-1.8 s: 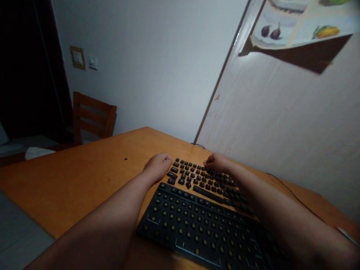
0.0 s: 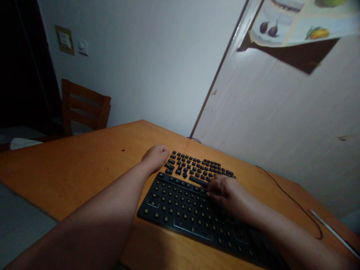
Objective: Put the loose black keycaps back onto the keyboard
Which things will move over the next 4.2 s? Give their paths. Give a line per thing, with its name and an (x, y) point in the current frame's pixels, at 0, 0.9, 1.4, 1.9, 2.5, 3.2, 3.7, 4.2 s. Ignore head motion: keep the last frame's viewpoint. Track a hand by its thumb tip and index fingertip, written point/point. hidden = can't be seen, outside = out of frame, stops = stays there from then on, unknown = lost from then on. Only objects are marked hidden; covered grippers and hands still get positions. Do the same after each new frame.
small black keycap: hidden hidden hidden (205, 159) (210, 167) (212, 192) stops
right hand: (210, 194)/(211, 197) (216, 198)/(211, 202) (215, 162)/(212, 165) (206, 160)/(205, 160) (211, 167)/(210, 170) (216, 194)/(216, 198) stops

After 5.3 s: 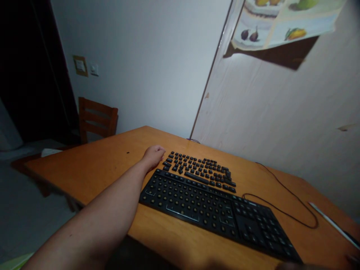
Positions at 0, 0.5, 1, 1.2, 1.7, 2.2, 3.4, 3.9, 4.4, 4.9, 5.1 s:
small black keycap: hidden hidden hidden hidden (208, 159) (204, 159) (211, 187) stops

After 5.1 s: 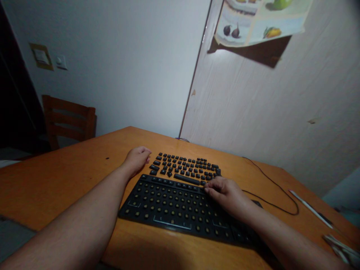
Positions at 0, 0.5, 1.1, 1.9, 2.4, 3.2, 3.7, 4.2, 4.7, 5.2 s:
right hand: (208, 189)/(206, 192) (205, 194)/(205, 194) (205, 190)/(207, 193) (204, 193)/(208, 195) (211, 202)/(202, 192) (208, 192)/(205, 195) (207, 192)/(206, 194) (206, 193)/(206, 195) (207, 193)/(207, 197) (216, 207)/(204, 188)

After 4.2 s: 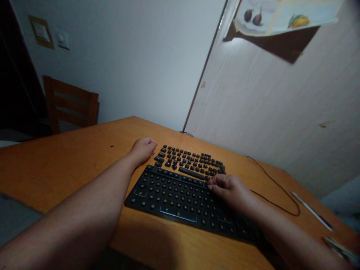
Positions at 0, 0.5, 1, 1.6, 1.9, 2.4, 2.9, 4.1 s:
right hand: (210, 188)/(210, 190) (211, 188)/(211, 192) (220, 202)/(208, 183) (216, 188)/(208, 184) (212, 187)/(208, 187) (213, 187)/(209, 188) (212, 187)/(208, 188) (213, 191)/(212, 190)

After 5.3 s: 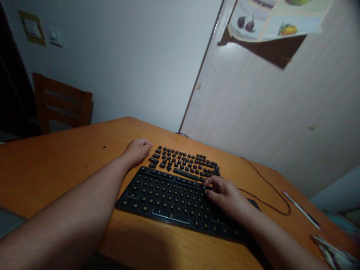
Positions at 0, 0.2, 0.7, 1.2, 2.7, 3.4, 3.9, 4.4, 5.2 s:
small black keycap: (205, 188) (205, 188) (206, 187) (208, 187) (212, 186) (213, 186) (214, 186) (213, 186) (209, 188)
right hand: (208, 192)/(205, 189) (207, 192)/(205, 189) (207, 190)/(207, 190) (208, 189)/(211, 192) (213, 185)/(210, 183) (212, 184)/(213, 184) (213, 184)/(213, 185) (214, 186)/(213, 184) (211, 191)/(209, 191)

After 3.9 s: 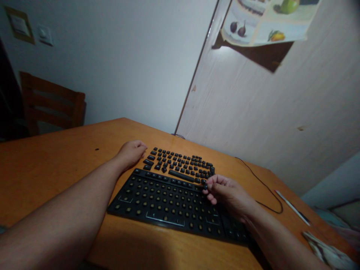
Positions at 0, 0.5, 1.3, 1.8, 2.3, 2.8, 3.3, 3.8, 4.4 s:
small black keycap: (209, 187) (208, 187) (205, 189) (205, 190) (204, 191) (206, 193) (208, 194) (203, 196) (204, 194)
right hand: (208, 185)/(208, 186) (209, 187)/(208, 185) (206, 192)/(204, 192) (208, 192)/(207, 195) (208, 194)/(205, 195) (206, 194)/(207, 197) (210, 196)/(211, 198) (207, 198)/(205, 199) (207, 194)/(206, 197)

